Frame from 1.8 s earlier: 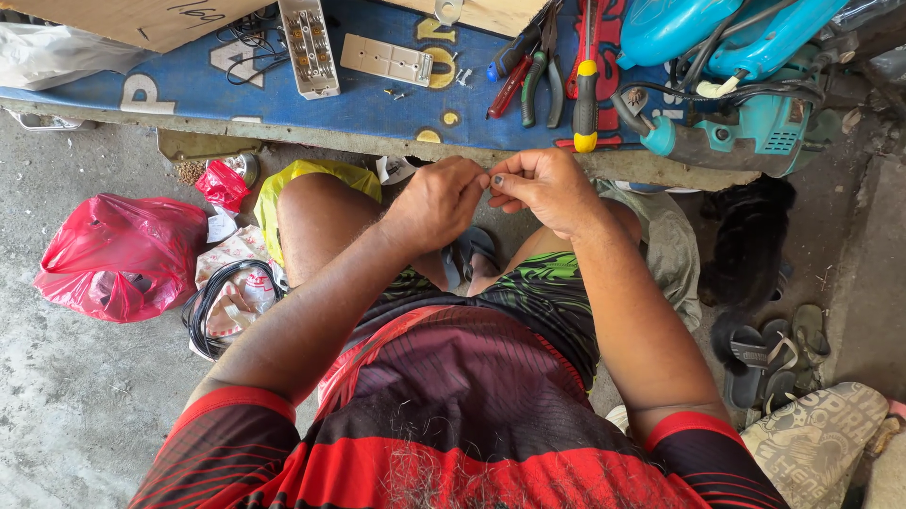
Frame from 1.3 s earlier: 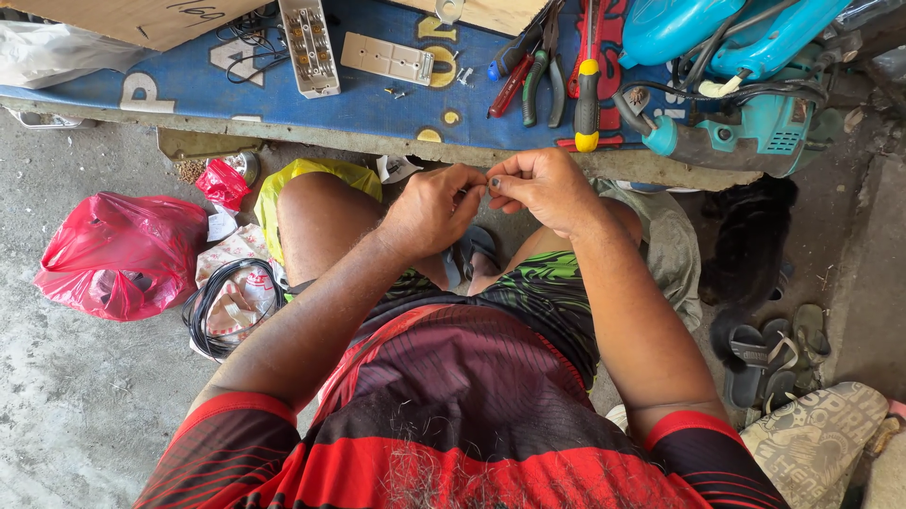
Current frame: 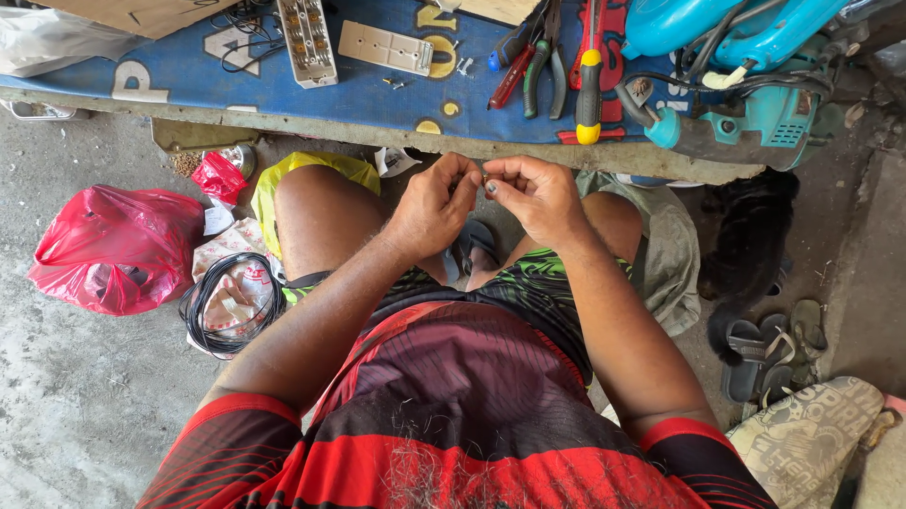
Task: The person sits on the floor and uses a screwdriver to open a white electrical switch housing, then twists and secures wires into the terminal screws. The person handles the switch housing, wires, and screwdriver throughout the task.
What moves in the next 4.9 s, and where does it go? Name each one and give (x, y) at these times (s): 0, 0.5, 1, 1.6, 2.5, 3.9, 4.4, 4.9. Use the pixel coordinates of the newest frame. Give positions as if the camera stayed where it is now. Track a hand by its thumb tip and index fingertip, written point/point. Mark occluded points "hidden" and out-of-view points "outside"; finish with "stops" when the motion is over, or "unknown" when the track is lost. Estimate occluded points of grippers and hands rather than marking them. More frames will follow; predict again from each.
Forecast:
short thin black wire: (481, 177) (480, 190) (477, 193) (473, 187) (474, 200) (479, 188) (475, 189) (470, 198)
left hand: (478, 177)/(474, 180) (475, 179)/(465, 165) (477, 198)/(477, 185) (475, 194)/(470, 188) (477, 213)/(487, 194) (473, 198)/(478, 183) (473, 199)/(471, 186) (465, 208)/(475, 190)
right hand: (489, 184)/(482, 169) (494, 189)/(490, 181) (493, 191)/(490, 183) (491, 194)/(483, 179) (500, 195)/(497, 193) (490, 189)/(489, 186) (480, 196)/(483, 189) (493, 196)/(494, 193)

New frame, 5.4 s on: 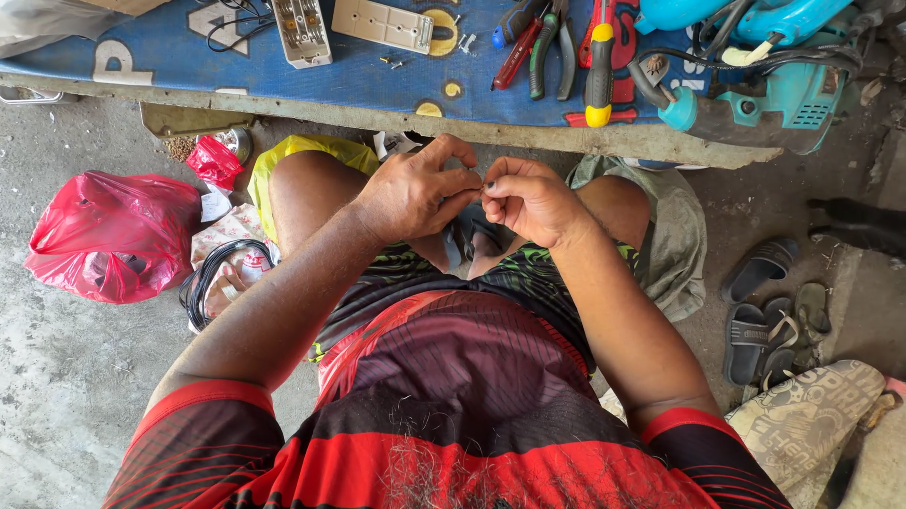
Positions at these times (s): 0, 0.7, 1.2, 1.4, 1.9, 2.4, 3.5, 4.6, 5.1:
short thin black wire: (478, 188) (467, 184) (466, 180) (463, 191) (468, 186) (475, 181) (492, 170) (459, 164) (483, 170)
left hand: (472, 200)/(479, 185) (466, 195)/(472, 170) (466, 189)/(467, 175) (466, 198)/(467, 188) (470, 193)/(467, 178) (476, 185)/(475, 175) (470, 173)/(472, 144) (432, 147)/(438, 161) (448, 181)/(445, 147)
right hand: (494, 184)/(494, 182) (495, 179)/(495, 177) (480, 186)/(483, 180) (479, 197)/(483, 189) (485, 186)/(480, 185) (490, 185)/(487, 175) (510, 171)/(509, 150) (466, 173)/(460, 162) (484, 173)/(482, 173)

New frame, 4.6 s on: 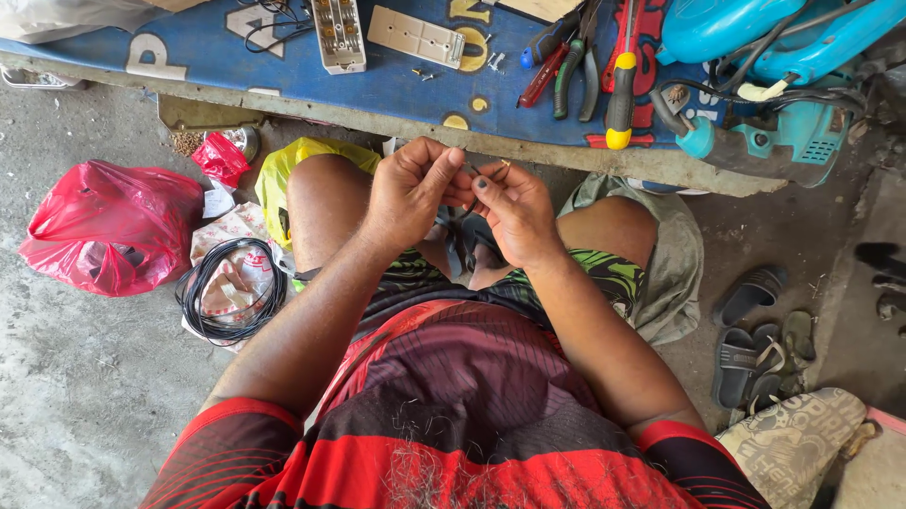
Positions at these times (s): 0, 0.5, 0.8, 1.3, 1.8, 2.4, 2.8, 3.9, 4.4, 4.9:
short thin black wire: (477, 173) (500, 179) (499, 183) (501, 183) (506, 184) (502, 173) (521, 150) (516, 161) stops
small terminal screw: (416, 72) (416, 72) (416, 72) (416, 72) (416, 72) (416, 72) (440, 94) (501, 149) (503, 148) (510, 150)
left hand: (453, 155)/(456, 168) (468, 188)/(467, 155) (472, 174)/(463, 175) (475, 181)/(474, 168) (476, 190)/(478, 161) (447, 108)/(430, 143) (412, 72)/(411, 64) (488, 143)/(491, 115) (488, 149)/(494, 136) (498, 160)/(504, 149)
right hand: (483, 181)/(478, 171) (501, 182)/(498, 183) (497, 188)/(495, 187) (499, 187)/(500, 188) (502, 186)/(500, 187) (497, 166)/(497, 167) (527, 135)/(525, 137) (524, 144)/(520, 133) (512, 158)/(513, 148) (517, 151)/(518, 145)

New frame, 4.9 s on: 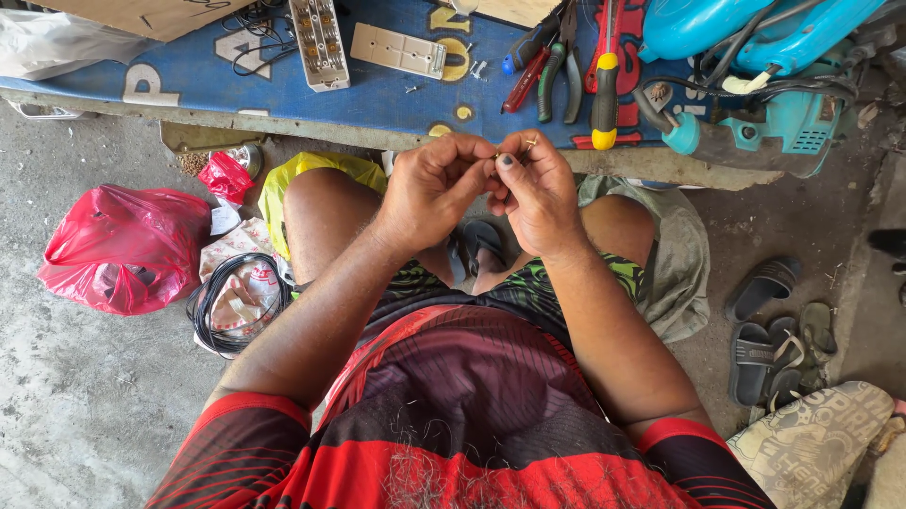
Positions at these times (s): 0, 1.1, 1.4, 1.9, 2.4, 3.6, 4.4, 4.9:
short thin black wire: (503, 164) (492, 165) (493, 166) (500, 179) (496, 190) (506, 162) (501, 170) (506, 173)
small terminal screw: (494, 158) (484, 158) (484, 157) (484, 162) (489, 166) (492, 171) (492, 181) (490, 189)
left hand: (487, 168)/(493, 157) (475, 163)/(481, 153) (474, 158)/(480, 157) (470, 156)/(486, 162) (479, 166)/(492, 169) (482, 178)/(490, 167) (483, 180)/(495, 176) (482, 191)/(491, 196)
right hand: (505, 158)/(506, 152) (495, 174)/(493, 163) (496, 174)/(490, 162) (486, 190)/(500, 170) (505, 169)/(505, 178) (509, 172)/(524, 134) (511, 182)/(501, 172) (510, 190)/(495, 179)

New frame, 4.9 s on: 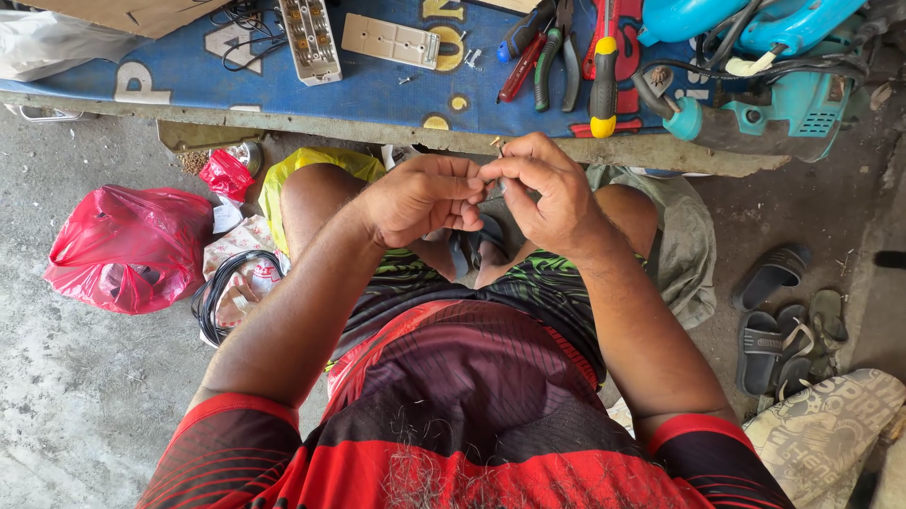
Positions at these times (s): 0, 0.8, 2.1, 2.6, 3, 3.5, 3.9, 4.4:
short thin black wire: (500, 164) (499, 172) (504, 181) (505, 188) (509, 188) (509, 182) stops
small terminal screw: (483, 181) (486, 186) (494, 189) (495, 192) (503, 188) (502, 186) (499, 182) (497, 178)
left hand: (476, 183)/(485, 188) (486, 190)/(495, 192) (490, 185)/(496, 196) (489, 191)/(494, 201) (498, 198)/(499, 192) (496, 196)/(494, 192) (491, 191)/(497, 196) (491, 190)/(489, 179)
right hand: (505, 182)/(489, 170) (495, 196)/(491, 177) (499, 195)/(505, 181) (498, 202)/(506, 189) (511, 184)/(520, 178) (509, 176)/(515, 175) (517, 185)/(517, 170) (511, 188)/(507, 173)

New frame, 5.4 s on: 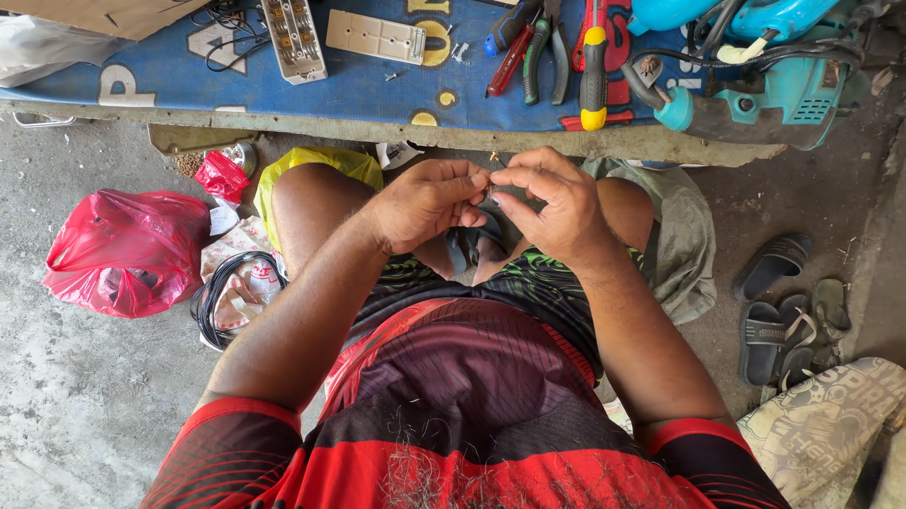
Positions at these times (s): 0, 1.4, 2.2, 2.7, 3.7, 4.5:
short thin black wire: (497, 177) (499, 186) (508, 193) (501, 190) (493, 192) (495, 184)
left hand: (478, 176)/(490, 187) (487, 184)/(490, 199) (489, 186)/(492, 172) (483, 190)/(485, 184) (481, 185)/(487, 193) (485, 191)/(490, 168)
right hand: (497, 196)/(498, 176) (500, 192)/(505, 182) (516, 177)/(506, 181) (500, 189)/(503, 185) stops

